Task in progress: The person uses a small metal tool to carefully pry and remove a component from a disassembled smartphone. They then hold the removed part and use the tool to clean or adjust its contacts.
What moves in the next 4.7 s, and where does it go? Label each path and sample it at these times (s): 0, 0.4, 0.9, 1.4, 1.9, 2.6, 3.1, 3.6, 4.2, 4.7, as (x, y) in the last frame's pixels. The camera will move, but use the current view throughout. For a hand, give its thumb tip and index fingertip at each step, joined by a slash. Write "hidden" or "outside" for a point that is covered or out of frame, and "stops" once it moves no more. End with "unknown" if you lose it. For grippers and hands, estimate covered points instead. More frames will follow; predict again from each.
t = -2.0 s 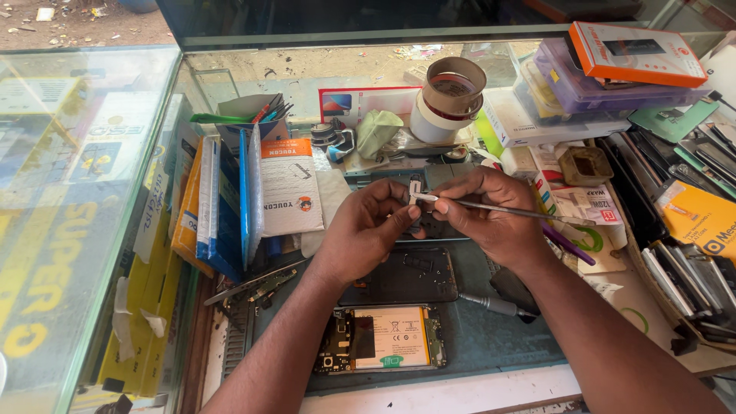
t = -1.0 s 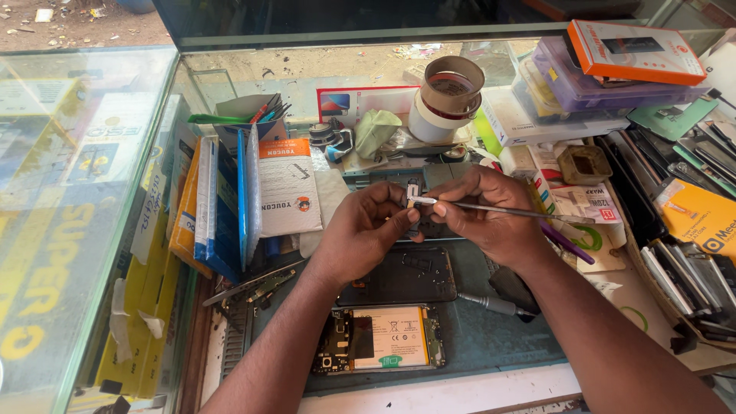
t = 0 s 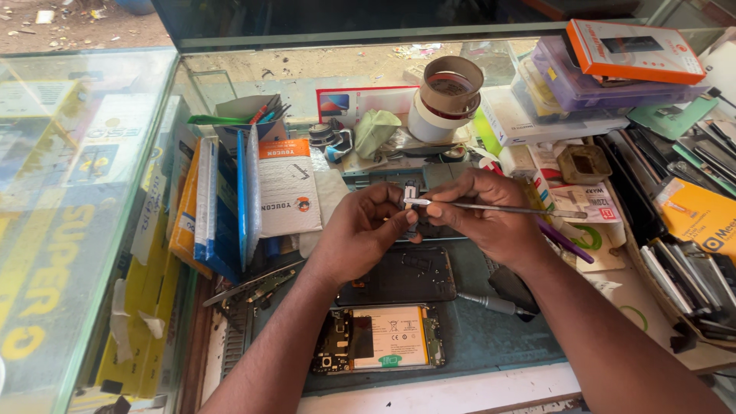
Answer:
right hand: (439, 210)/(440, 200) (441, 209)/(441, 201) (445, 211)/(451, 204) (445, 212)/(451, 205) (447, 208)/(453, 201) (453, 199)/(458, 195) (448, 201)/(448, 192) (449, 201)/(452, 196) stops

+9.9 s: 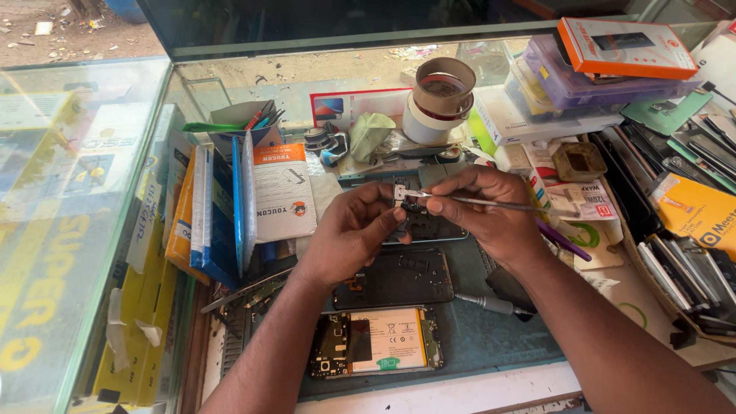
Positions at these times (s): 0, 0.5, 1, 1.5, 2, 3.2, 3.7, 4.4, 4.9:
right hand: (437, 205)/(438, 194) (439, 205)/(440, 193) (445, 204)/(455, 198) (439, 203)/(442, 196) (441, 202)/(449, 198) (437, 204)/(442, 197) (443, 202)/(452, 197) (438, 210)/(448, 205) (433, 215)/(435, 204)

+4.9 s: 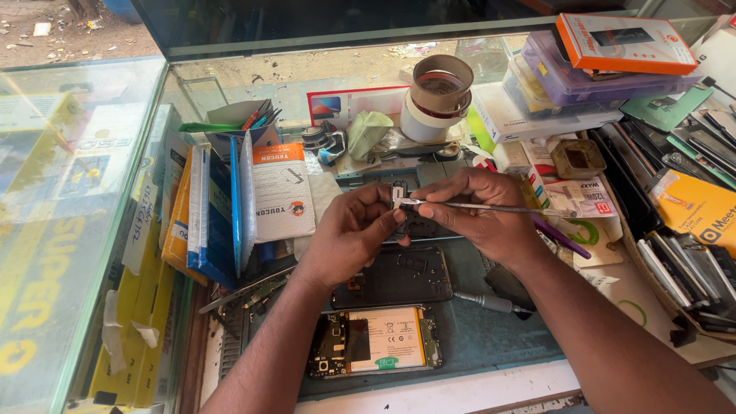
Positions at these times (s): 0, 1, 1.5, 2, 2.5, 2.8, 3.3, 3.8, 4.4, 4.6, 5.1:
right hand: (431, 214)/(433, 202) (433, 215)/(436, 207) (436, 212)/(440, 206) (440, 212)/(452, 206) (434, 211)/(438, 207) stops

